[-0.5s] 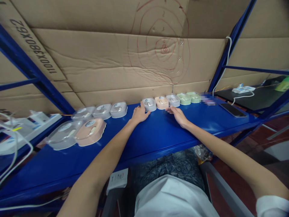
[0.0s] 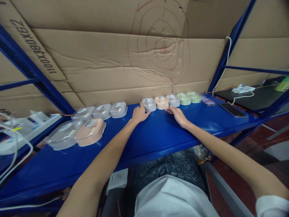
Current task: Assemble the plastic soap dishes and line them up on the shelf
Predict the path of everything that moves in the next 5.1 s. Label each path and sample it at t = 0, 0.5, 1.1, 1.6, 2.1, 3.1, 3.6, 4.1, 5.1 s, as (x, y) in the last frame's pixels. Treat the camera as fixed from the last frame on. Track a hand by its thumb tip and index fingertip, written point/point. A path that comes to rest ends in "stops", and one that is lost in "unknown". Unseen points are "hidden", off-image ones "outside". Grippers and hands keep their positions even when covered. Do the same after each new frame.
lavender slotted soap dish body: (119, 110) (119, 110) (120, 109) (132, 119) (154, 123) (161, 123) stops
clear soap dish lid with sticker: (119, 107) (119, 107) (121, 105) (132, 115) (154, 119) (161, 119) (161, 119) (169, 112) (178, 114)
left hand: (150, 111)/(143, 103) (150, 108)/(139, 98) (135, 114)/(126, 107) (138, 117)/(133, 109) (153, 127)/(156, 118) (162, 131)/(163, 114) (162, 132)/(164, 110) (163, 132)/(161, 106) (161, 133)/(161, 111)
right hand: (169, 105)/(165, 111) (169, 105)/(165, 111) (169, 106)/(165, 112) (168, 106)/(165, 112) (165, 109)/(164, 110) (161, 131)/(158, 113) (162, 131)/(158, 112) (170, 121)/(167, 109) (178, 121)/(176, 108)

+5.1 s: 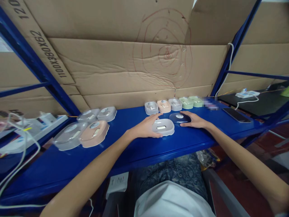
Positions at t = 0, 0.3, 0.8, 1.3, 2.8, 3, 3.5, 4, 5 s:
lavender slotted soap dish body: (163, 127) (163, 127) (161, 127) (160, 127) (160, 127) (161, 127) (161, 127) (161, 125) (162, 112)
cream soap dish base: hidden hidden hidden hidden hidden hidden (161, 136) (163, 134) (159, 128)
right hand: (180, 125)/(178, 112) (181, 126)/(178, 110) (159, 135)/(155, 115) (159, 139)/(156, 119) (159, 137)/(157, 122) (159, 137)/(157, 122) (159, 136)/(158, 122) (160, 132)/(159, 120) (167, 116)/(164, 111)

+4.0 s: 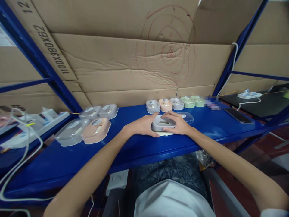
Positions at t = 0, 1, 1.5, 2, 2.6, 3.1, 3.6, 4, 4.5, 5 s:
lavender slotted soap dish body: (163, 124) (164, 111) (163, 116) (161, 123) (161, 125) stops
cream soap dish base: (164, 133) (161, 127) (160, 128) (159, 133) (159, 134) hidden hidden hidden hidden hidden
left hand: (159, 138)/(162, 118) (158, 137)/(157, 112) (155, 137)/(157, 115) (154, 138)/(155, 113) (154, 138)/(157, 114) (156, 138)/(159, 118) (156, 137)/(158, 123) stops
right hand: (162, 130)/(161, 119) (170, 115)/(166, 110) (166, 120)/(163, 113) (161, 130)/(158, 119) (160, 133)/(156, 122) (159, 134)/(155, 123) (160, 132)/(156, 122) (169, 123)/(165, 112) (178, 123)/(174, 114) (177, 124)/(174, 114)

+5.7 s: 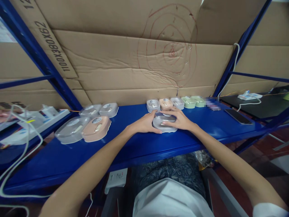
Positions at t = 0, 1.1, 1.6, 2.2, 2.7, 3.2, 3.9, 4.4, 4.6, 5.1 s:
lavender slotted soap dish body: (164, 125) (163, 125) (163, 125) (163, 125) (165, 124) (154, 127) (140, 112) (141, 107) stops
clear soap dish lid with sticker: (165, 117) (163, 120) (163, 121) (164, 121) (164, 119) (153, 123) (140, 109) (140, 104) stops
left hand: (163, 134)/(163, 113) (162, 134)/(161, 119) (163, 134)/(161, 119) (163, 135)/(164, 117) (162, 134)/(166, 114) (145, 134)/(152, 121) (140, 116)/(137, 110) (141, 113)/(138, 104) (141, 113)/(138, 104) (141, 113)/(132, 108)
right hand: (162, 124)/(159, 112) (160, 129)/(156, 117) (160, 129)/(156, 117) (161, 126)/(157, 117) (167, 112)/(162, 115) (172, 106)/(166, 113) stops

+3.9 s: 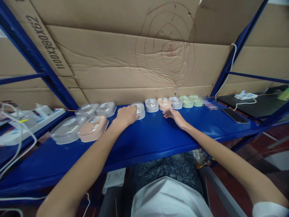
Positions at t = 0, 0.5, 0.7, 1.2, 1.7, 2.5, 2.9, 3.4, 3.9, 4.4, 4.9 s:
pink slotted soap dish body: (93, 129) (93, 129) (93, 129) (93, 129) (97, 128) (165, 125) (161, 122) (162, 122) (163, 125) (161, 124) (161, 124)
clear soap dish lid with sticker: (93, 124) (93, 124) (93, 124) (93, 124) (97, 122) (164, 119) (162, 118) (162, 118) (166, 115) (185, 114) (184, 116)
left hand: (139, 116)/(135, 109) (139, 113)/(136, 103) (139, 113)/(136, 103) (139, 113)/(130, 107) (108, 124)/(101, 125) (163, 130)/(169, 122) (163, 131)/(162, 115) (163, 131)/(160, 115) (164, 132)/(158, 106) (162, 132)/(160, 119) (161, 135)/(160, 120)
right hand: (170, 105)/(163, 113) (170, 106)/(163, 114) (170, 106)/(163, 114) (170, 106)/(163, 114) (169, 107)/(163, 114) (164, 119)/(161, 112) (160, 130)/(159, 113) (161, 129)/(159, 113) (163, 123)/(161, 112) (183, 119)/(183, 110) (183, 123)/(180, 112)

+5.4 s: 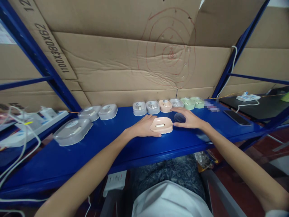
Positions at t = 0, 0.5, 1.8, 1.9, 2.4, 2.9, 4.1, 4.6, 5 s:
pink slotted soap dish body: (162, 125) (160, 125) (161, 123) (161, 122) (162, 117) (161, 115) (161, 123) stops
left hand: (162, 136)/(161, 123) (160, 136)/(161, 123) (161, 134)/(161, 115) (161, 133)/(161, 114) (162, 122)/(159, 111) (159, 115)/(158, 113) (158, 132)/(157, 119) (159, 134)/(158, 121) (158, 136)/(158, 122)
right hand: (173, 126)/(169, 111) (159, 135)/(155, 120) (160, 123)/(161, 115) (161, 121)/(161, 114) (167, 112)/(164, 112) (169, 111)/(165, 112) (164, 130)/(161, 115) (164, 130)/(160, 117) (164, 134)/(159, 119)

